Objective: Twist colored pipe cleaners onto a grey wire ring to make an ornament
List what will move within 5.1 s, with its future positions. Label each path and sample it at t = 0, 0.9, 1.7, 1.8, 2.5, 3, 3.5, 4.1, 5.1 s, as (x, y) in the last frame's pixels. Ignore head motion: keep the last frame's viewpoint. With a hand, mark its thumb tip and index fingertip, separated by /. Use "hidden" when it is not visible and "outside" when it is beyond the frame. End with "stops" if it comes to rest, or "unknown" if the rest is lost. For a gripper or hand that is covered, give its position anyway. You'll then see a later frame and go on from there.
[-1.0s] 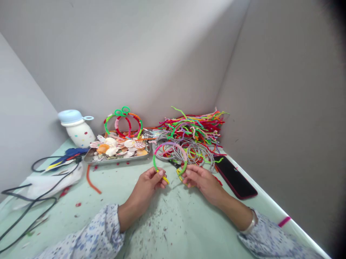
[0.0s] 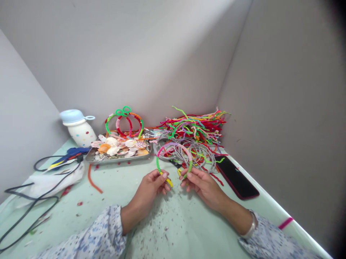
wire ring wrapped in colored pipe cleaners: (174, 158) (180, 167) (182, 169) (179, 169) (178, 167) (177, 167) (178, 166) (177, 162) (169, 157)
left hand: (170, 173)/(169, 177) (179, 189)/(181, 189) (175, 191)/(177, 196) (174, 190)/(176, 196) (175, 193)/(177, 183) (176, 193)/(179, 190) (160, 168)/(158, 164) (168, 172)/(169, 173) (163, 166)/(162, 167)
right hand: (187, 174)/(182, 174) (181, 182)/(179, 183) (179, 189)/(179, 185) (180, 186)/(180, 187) (185, 174)/(182, 179) (183, 176)/(180, 179) (184, 177)/(184, 183) (183, 175)/(183, 179) (187, 165)/(184, 164)

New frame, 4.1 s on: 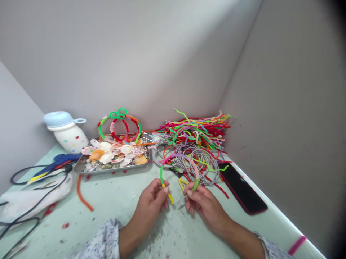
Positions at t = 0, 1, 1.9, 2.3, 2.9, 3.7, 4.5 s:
wire ring wrapped in colored pipe cleaners: (179, 174) (170, 166) (170, 172) (172, 173) (175, 173) stops
short bent yellow pipe cleaner: hidden hidden (192, 148) (214, 130) (203, 143) (194, 147) (197, 150)
bunch of grey wire rings: (204, 167) (204, 167) (204, 167) (212, 173) (213, 173) (213, 175) (215, 177)
left hand: (169, 186)/(170, 187) (163, 179)/(162, 178) (164, 181)/(163, 181) (165, 181)/(164, 181) (167, 182)/(165, 179) (167, 184)/(162, 175) (167, 184)/(162, 175)
right hand: (187, 190)/(186, 194) (190, 178)/(187, 176) (193, 149)/(194, 155) (218, 134)/(213, 134) (208, 147)/(204, 154) (200, 153)/(196, 157) (202, 153)/(198, 156)

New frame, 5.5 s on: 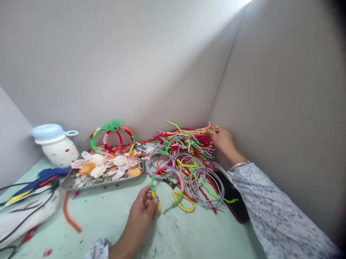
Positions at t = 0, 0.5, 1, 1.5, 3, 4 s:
long yellow pipe cleaner: (204, 131) (206, 125) (202, 115) (245, 85) (196, 187) (217, 248)
left hand: (158, 197)/(154, 188) (154, 195)/(148, 179) (191, 135)/(193, 122) unknown
right hand: (211, 132)/(209, 135) (214, 120)/(214, 122) (211, 104)/(211, 105) (278, 70)/(271, 68) (224, 167)/(222, 170) (181, 219)/(184, 231)

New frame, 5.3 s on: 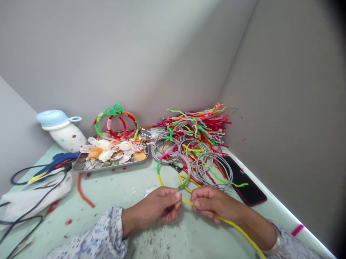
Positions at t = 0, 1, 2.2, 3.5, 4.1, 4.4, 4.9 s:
long yellow pipe cleaner: (226, 221) (242, 240) (207, 226) (200, 221) (198, 223) (208, 224) (238, 217)
left hand: (183, 192)/(178, 209) (188, 211)/(177, 220) (176, 184)/(176, 183) (176, 186)/(182, 180) (174, 187)/(183, 182) (175, 187)/(182, 183) (174, 190)/(183, 185)
right hand: (192, 203)/(195, 210) (187, 220)/(191, 222) (179, 185)/(178, 183) (182, 182)/(177, 184) (183, 181)/(182, 186) stops

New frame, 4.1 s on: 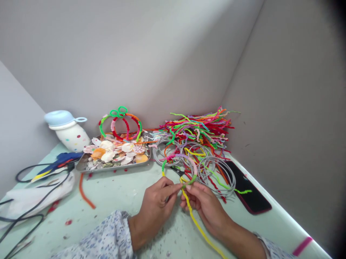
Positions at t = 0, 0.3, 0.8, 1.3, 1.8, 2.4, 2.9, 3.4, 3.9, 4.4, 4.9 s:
long yellow pipe cleaner: (200, 229) (210, 231) (241, 225) (223, 240) (223, 243) (215, 242) (201, 235) (169, 236) (171, 232) (174, 235) (207, 248)
left hand: (175, 190)/(185, 185) (176, 191)/(184, 187) (175, 193)/(185, 189) (177, 187)/(181, 194) (178, 188)/(178, 199) (178, 190)/(179, 199) (177, 185)/(177, 193) (179, 190)/(182, 194) (178, 189)/(181, 197) (178, 193)/(182, 189) (180, 192)/(180, 191)
right hand: (185, 184)/(184, 190) (186, 185)/(185, 191) (186, 183)/(185, 191) (183, 185)/(182, 193) (181, 187)/(180, 195) (185, 185)/(180, 194) (192, 191)/(185, 184) (187, 193)/(181, 189) stops

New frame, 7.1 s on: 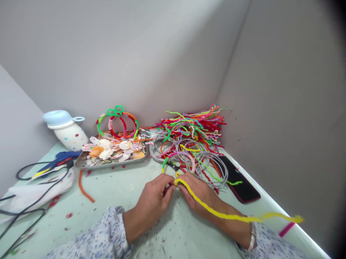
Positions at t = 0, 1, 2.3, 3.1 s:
long yellow pipe cleaner: (230, 217) (169, 148) (173, 154) (171, 154)
left hand: (173, 187)/(176, 188) (177, 182)/(176, 184) (177, 183)/(174, 190) (178, 187)/(170, 196)
right hand: (182, 186)/(176, 184) (182, 185)/(177, 180) (182, 191)/(179, 193) (183, 195)/(175, 194)

